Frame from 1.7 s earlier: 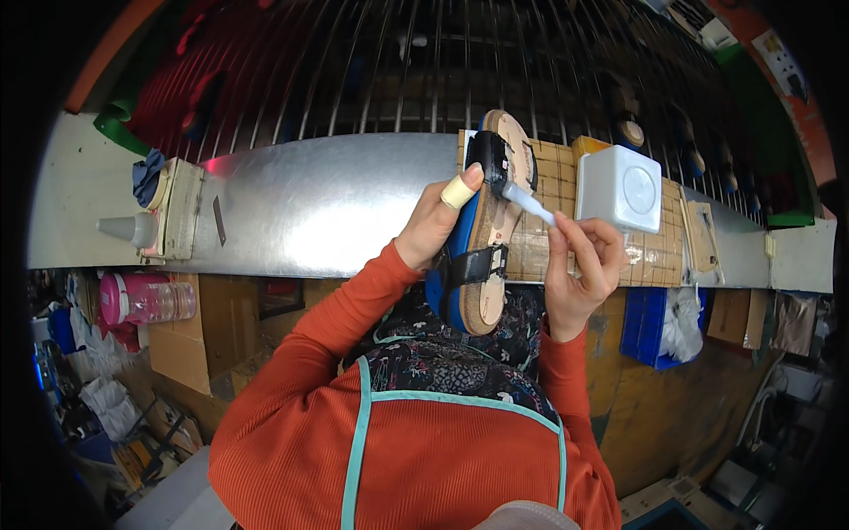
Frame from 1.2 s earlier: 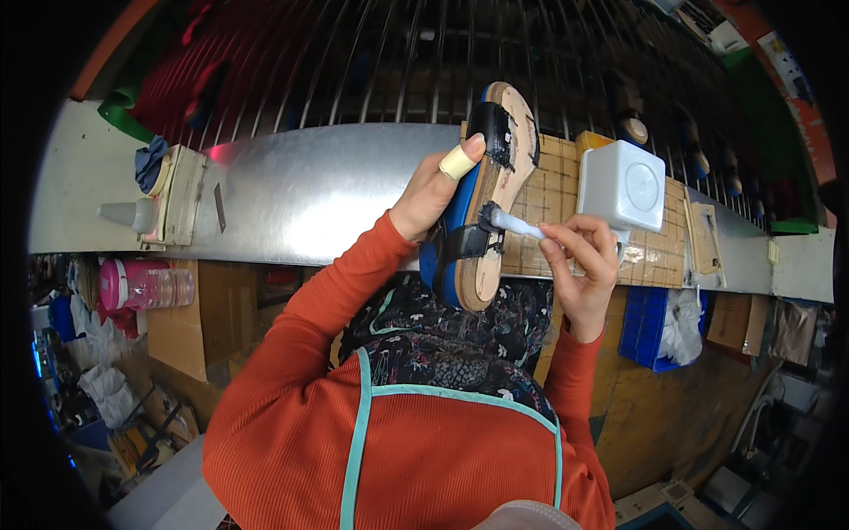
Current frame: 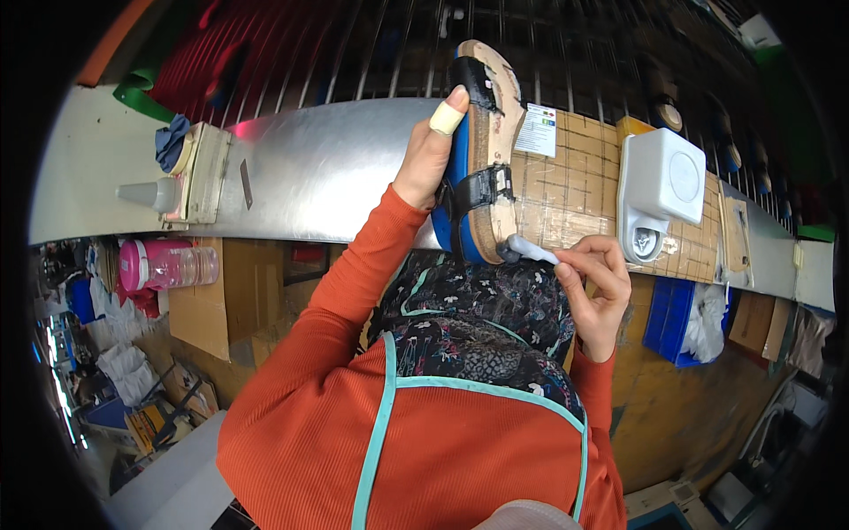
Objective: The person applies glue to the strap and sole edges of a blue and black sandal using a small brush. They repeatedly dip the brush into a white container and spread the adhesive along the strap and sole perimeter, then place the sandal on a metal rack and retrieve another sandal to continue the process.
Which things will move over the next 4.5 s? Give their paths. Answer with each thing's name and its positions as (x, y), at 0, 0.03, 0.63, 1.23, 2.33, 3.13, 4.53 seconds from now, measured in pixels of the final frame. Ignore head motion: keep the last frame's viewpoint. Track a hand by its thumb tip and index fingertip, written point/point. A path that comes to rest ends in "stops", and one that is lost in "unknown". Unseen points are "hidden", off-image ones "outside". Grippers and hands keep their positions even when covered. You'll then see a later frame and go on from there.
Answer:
blue and black sandal: (480, 156) (479, 155) (484, 150) (510, 171) (484, 150) (490, 109) (506, 56)
small white glue brush: (536, 252) (535, 248) (531, 209) (540, 229) (495, 256) (621, 194) hidden
left hand: (459, 86)/(494, 106) (458, 88)/(490, 108) (467, 93)/(485, 106) (518, 93)/(549, 126) (435, 87)/(502, 98) (468, 68)/(531, 93) (461, 59)/(502, 64)
right hand: (552, 265)/(557, 248) (553, 265)/(558, 248) (554, 235)/(559, 217) (565, 229)/(562, 213) (524, 259)/(523, 243) (622, 214)/(629, 198) (658, 29)/(656, 25)

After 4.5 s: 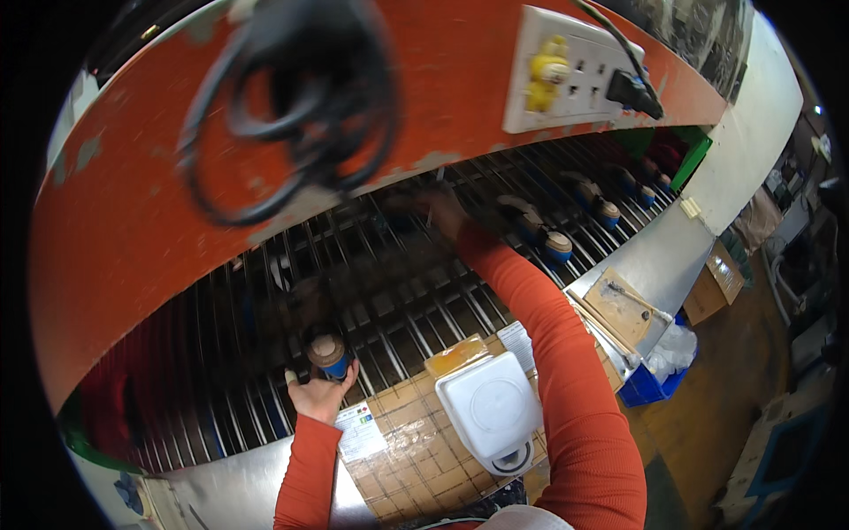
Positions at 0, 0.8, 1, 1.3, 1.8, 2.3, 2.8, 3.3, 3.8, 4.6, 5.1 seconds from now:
blue and black sandal: (320, 337) (309, 337) (308, 337) (309, 334) (327, 321) (304, 349) stops
blue and black sandal: (541, 233) (541, 233) (541, 233) (519, 221) (528, 232) (574, 364) outside outside outside outside outside
blue and black sandal: (597, 203) (572, 176) (549, 160) hidden hidden hidden hidden hidden hidden hidden hidden
small white glue brush: hidden (608, 187) (565, 155) (557, 169) (539, 199) (711, 307) (541, 453) (525, 440) (544, 437) (429, 512) (420, 453)
left hand: (287, 367)/(321, 348) (278, 369)/(312, 349) (278, 368)/(316, 350) (278, 366)/(312, 350) (296, 352)/(337, 350) (350, 449)/(358, 389) outside/(398, 509) outside/(258, 518) outside/(280, 511) (376, 498)/(351, 488) (379, 508)/(364, 501)
right hand: (423, 193)/(421, 187) (588, 174)/(587, 184) (538, 158)/(541, 163) (511, 250)/(519, 213) (544, 245)/(556, 208) (647, 354)/(666, 318) (556, 464)/(554, 463) (545, 446)/(542, 441) (559, 442)/(554, 445) (447, 522)/(444, 512) (442, 471)/(440, 461)

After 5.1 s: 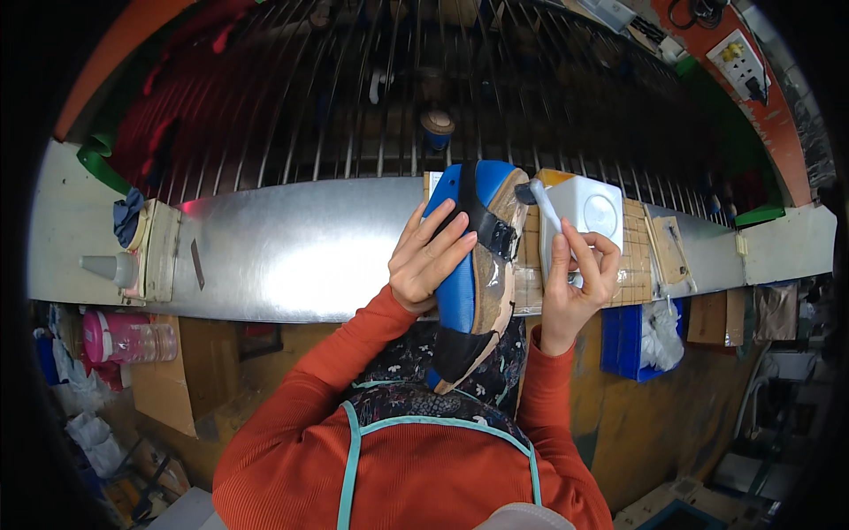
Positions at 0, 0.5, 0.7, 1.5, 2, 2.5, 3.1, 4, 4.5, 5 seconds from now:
blue and black sandal: (475, 272) (474, 276) (475, 277) (479, 287) (478, 286) (478, 279) (476, 272) (471, 264) (463, 245) (468, 236)
small white glue brush: (547, 211) (553, 220) (543, 238) (546, 269) (539, 279) (531, 280) (529, 271) (520, 283) (506, 294) (533, 238)
left hand: (468, 257)/(473, 233) (467, 259)/(477, 241) (467, 260)/(477, 243) (474, 265)/(491, 248) (476, 263)/(490, 246) (475, 260)/(489, 244) (472, 261)/(484, 246) (467, 240)/(476, 219) (457, 214)/(462, 186) (474, 216)/(453, 172)
right hand: (552, 239)/(563, 223) (562, 250)/(573, 232) (558, 259)/(568, 241) (567, 281)/(572, 264) (560, 294)/(565, 276) (546, 313)/(557, 293) (541, 305)/(555, 287) (544, 298)/(548, 281) (528, 308)/(534, 292) (547, 264)/(551, 249)

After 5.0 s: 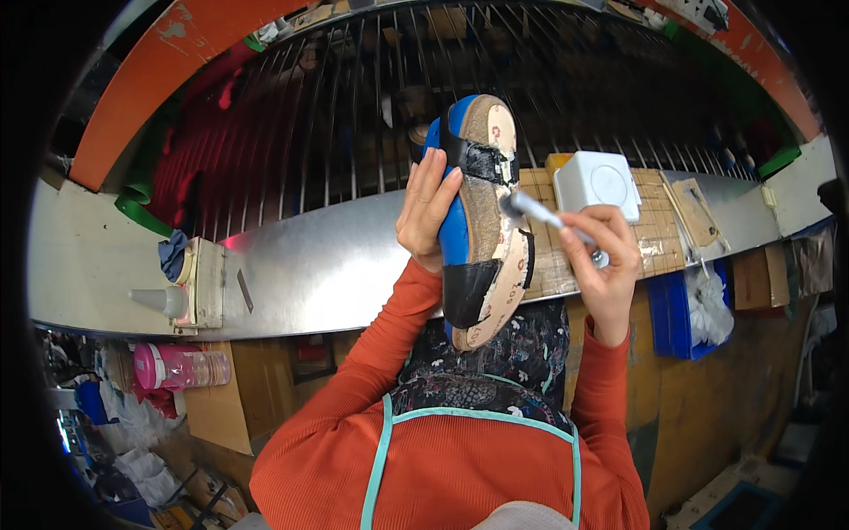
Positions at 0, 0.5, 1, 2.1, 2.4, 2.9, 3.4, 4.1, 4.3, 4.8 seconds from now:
blue and black sandal: (480, 220) (467, 210) (467, 214) (476, 195) (476, 202) (475, 205) (496, 212) (508, 208) (506, 209) (510, 215)
small white glue brush: (541, 213) (532, 258) (520, 244) (536, 220) (529, 259) (528, 232) (540, 234) (559, 216) stops
left hand: (484, 202)/(455, 166) (475, 190)/(429, 153) (469, 193)/(431, 159) (466, 182)/(450, 138) (459, 195)/(447, 151) (455, 197)/(446, 154) (477, 201)/(471, 166) (485, 212)/(483, 172) (486, 207)/(480, 170) (490, 260)/(490, 209)
right hand: (560, 235)/(561, 220) (548, 273)/(547, 258) (535, 264)/(539, 246) (550, 244)/(552, 228) (543, 274)/(545, 258) (544, 255)/(547, 238) (546, 245)/(548, 228) (573, 228)/(573, 210) (573, 228)/(574, 211) (565, 228)/(564, 212)

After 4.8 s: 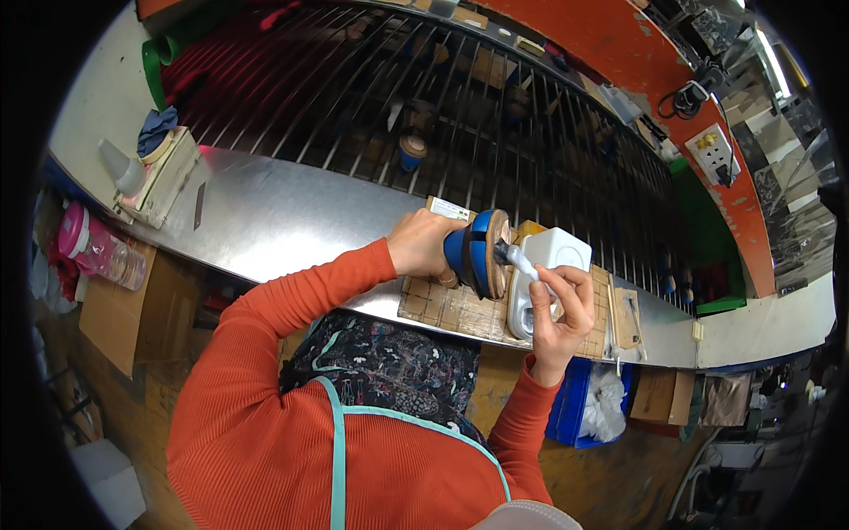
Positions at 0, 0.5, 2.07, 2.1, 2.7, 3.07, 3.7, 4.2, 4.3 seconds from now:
blue and black sandal: (480, 253) (475, 273) (457, 325) (457, 325) (421, 251) (400, 250) (462, 288) (447, 279) (448, 278)
small white glue brush: (525, 266) (515, 275) (509, 262) (507, 260) (542, 336) (536, 341) (503, 305) (489, 266) (490, 261)
left hand: (446, 284)/(464, 241) (437, 321)/(460, 286) (422, 368)/(481, 330) (423, 367)/(484, 326) (408, 247)/(443, 220) (375, 184)/(447, 227) (455, 256)/(471, 269) (446, 266)/(451, 270) (446, 267)/(450, 269)
right hand: (531, 280)/(537, 267) (519, 285)/(525, 272) (517, 295)/(520, 279) (521, 288)/(524, 272) (547, 351)/(550, 349) (545, 352)/(545, 354) (515, 320)/(527, 310) (498, 288)/(508, 277) (500, 282)/(509, 271)

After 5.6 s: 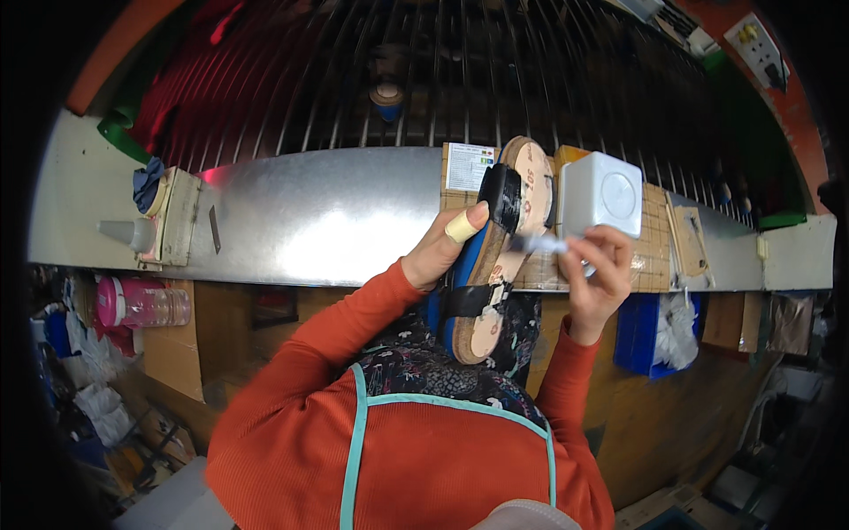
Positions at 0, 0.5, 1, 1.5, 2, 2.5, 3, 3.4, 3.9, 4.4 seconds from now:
blue and black sandal: (494, 249) (478, 241) (472, 238) (468, 229) (465, 215) (466, 211) (469, 212) (474, 211) (440, 199) (436, 199)
small white glue brush: (544, 245) (515, 251) (518, 223) (504, 250) (499, 263) (506, 254) (506, 256) (530, 217) (496, 276) (488, 255)
left hand: (477, 199)/(509, 228) (456, 196)/(491, 208) (450, 195)/(483, 209) (445, 180)/(478, 190) (445, 162)/(479, 172) (444, 160)/(478, 167) (447, 161)/(479, 170) (447, 155)/(485, 164) (419, 148)/(446, 167) (420, 155)/(441, 169)
right hand: (561, 246)/(573, 233) (529, 271)/(538, 259) (531, 249)/(546, 235) (521, 264)/(528, 250) (513, 275)/(521, 260) (521, 269)/(531, 253) (520, 272)/(531, 256) (535, 242)/(544, 228) (513, 291)/(520, 278) (510, 277)/(516, 263)

